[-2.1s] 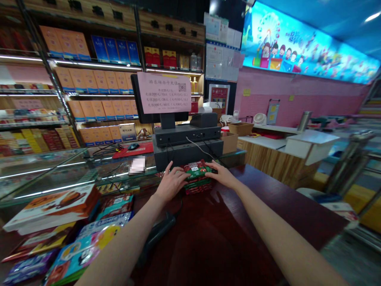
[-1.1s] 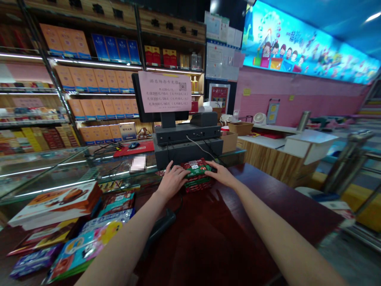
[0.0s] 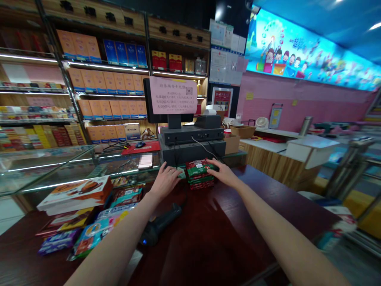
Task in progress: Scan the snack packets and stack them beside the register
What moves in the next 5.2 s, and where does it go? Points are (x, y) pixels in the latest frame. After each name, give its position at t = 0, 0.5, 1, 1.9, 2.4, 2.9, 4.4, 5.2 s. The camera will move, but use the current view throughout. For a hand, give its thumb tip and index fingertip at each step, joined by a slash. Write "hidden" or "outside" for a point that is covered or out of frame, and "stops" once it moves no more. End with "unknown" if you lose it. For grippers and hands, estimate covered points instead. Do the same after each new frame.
red and teal snack packet: (127, 196) (127, 196) (127, 196) (127, 196) (128, 198) (130, 197) (145, 193) (144, 183)
left hand: (179, 178)/(183, 173) (162, 181)/(167, 178) (145, 187)/(150, 185) (123, 198)/(130, 191) (115, 202)/(127, 191) (117, 201)/(127, 192) (134, 198)/(138, 200) (129, 200)/(135, 185)
right hand: (208, 170)/(206, 161) (193, 174)/(189, 164) (175, 182)/(170, 172) (149, 199)/(145, 189) (137, 203)/(136, 196) (138, 204)/(137, 198) (156, 200)/(152, 192) (162, 196)/(155, 182)

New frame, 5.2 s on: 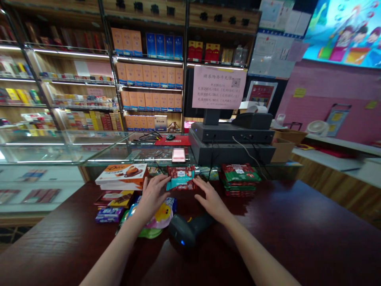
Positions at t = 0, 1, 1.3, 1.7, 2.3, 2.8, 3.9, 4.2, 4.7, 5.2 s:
red and teal snack packet: (180, 178) (186, 182) (186, 186) (188, 186) (185, 190) (183, 191) (170, 184) (168, 184) (165, 184) (162, 182)
left hand: (165, 191)/(171, 178) (173, 194)/(176, 184) (169, 189)/(169, 184) (174, 193)/(170, 175) (176, 199)/(175, 174) (175, 198)/(176, 174) (164, 195)/(164, 173) (162, 195)/(162, 173) (161, 194)/(159, 173) (158, 192)/(156, 172)
right hand: (197, 196)/(190, 179) (203, 189)/(199, 182) (199, 189)/(198, 188) (199, 184)/(202, 191) (199, 182)/(203, 192) (197, 184)/(199, 191) (200, 192)/(196, 186) (200, 203)/(194, 195) (201, 242)/(189, 204) (200, 236)/(190, 209)

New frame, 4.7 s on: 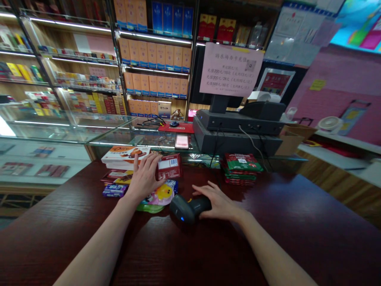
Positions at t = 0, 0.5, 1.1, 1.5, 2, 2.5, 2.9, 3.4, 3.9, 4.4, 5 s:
red and teal snack packet: (168, 167) (165, 165) (166, 165) (168, 165) (167, 165) (167, 165) (168, 165) (168, 165) (176, 167) (184, 172) (188, 174)
black handheld barcode scanner: (188, 208) (188, 206) (194, 185) (193, 184) (193, 184) (193, 187) (192, 205) stops
left hand: (164, 176)/(163, 156) (161, 174)/(160, 155) (160, 173)/(160, 154) (161, 173)/(162, 154) (161, 173)/(163, 154) (161, 173)/(163, 154) (162, 173)/(162, 154) (162, 173)/(163, 154) (169, 175)/(171, 157) (177, 179)/(180, 161) (178, 181)/(184, 162)
right hand: (199, 220)/(190, 187) (198, 215)/(190, 191) (200, 196)/(199, 177) (199, 197)/(198, 180) (199, 196)/(198, 182) (200, 198)/(197, 183) (202, 215)/(194, 194) (200, 218)/(194, 195) (204, 181)/(200, 176) (198, 178)/(198, 168) (199, 178)/(201, 177)

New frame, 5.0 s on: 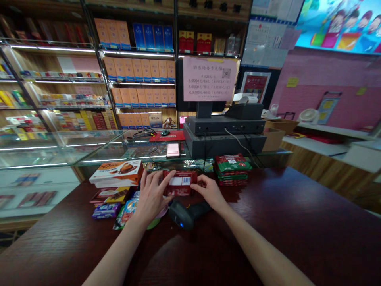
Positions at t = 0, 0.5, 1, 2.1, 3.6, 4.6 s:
red and teal snack packet: (180, 183) (180, 182) (186, 179) (178, 182) (196, 171) (232, 159)
left hand: (171, 191)/(174, 171) (172, 192)/(173, 170) (167, 185)/(172, 170) (159, 182)/(163, 180) (183, 185)/(185, 169) (221, 170)/(224, 155)
right hand: (191, 185)/(193, 184) (192, 185)/(195, 185) (195, 181)/(199, 184) (197, 196)/(191, 179) (209, 182)/(209, 167) (245, 168)/(243, 155)

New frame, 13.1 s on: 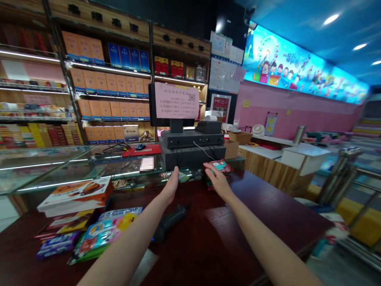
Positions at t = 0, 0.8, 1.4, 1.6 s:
left hand: (176, 166)/(181, 170) (144, 181)/(153, 182) (125, 185)/(136, 185) (116, 184)/(128, 183)
right hand: (206, 169)/(202, 165) (178, 189)/(177, 187) (168, 198)/(168, 191) (160, 201)/(161, 193)

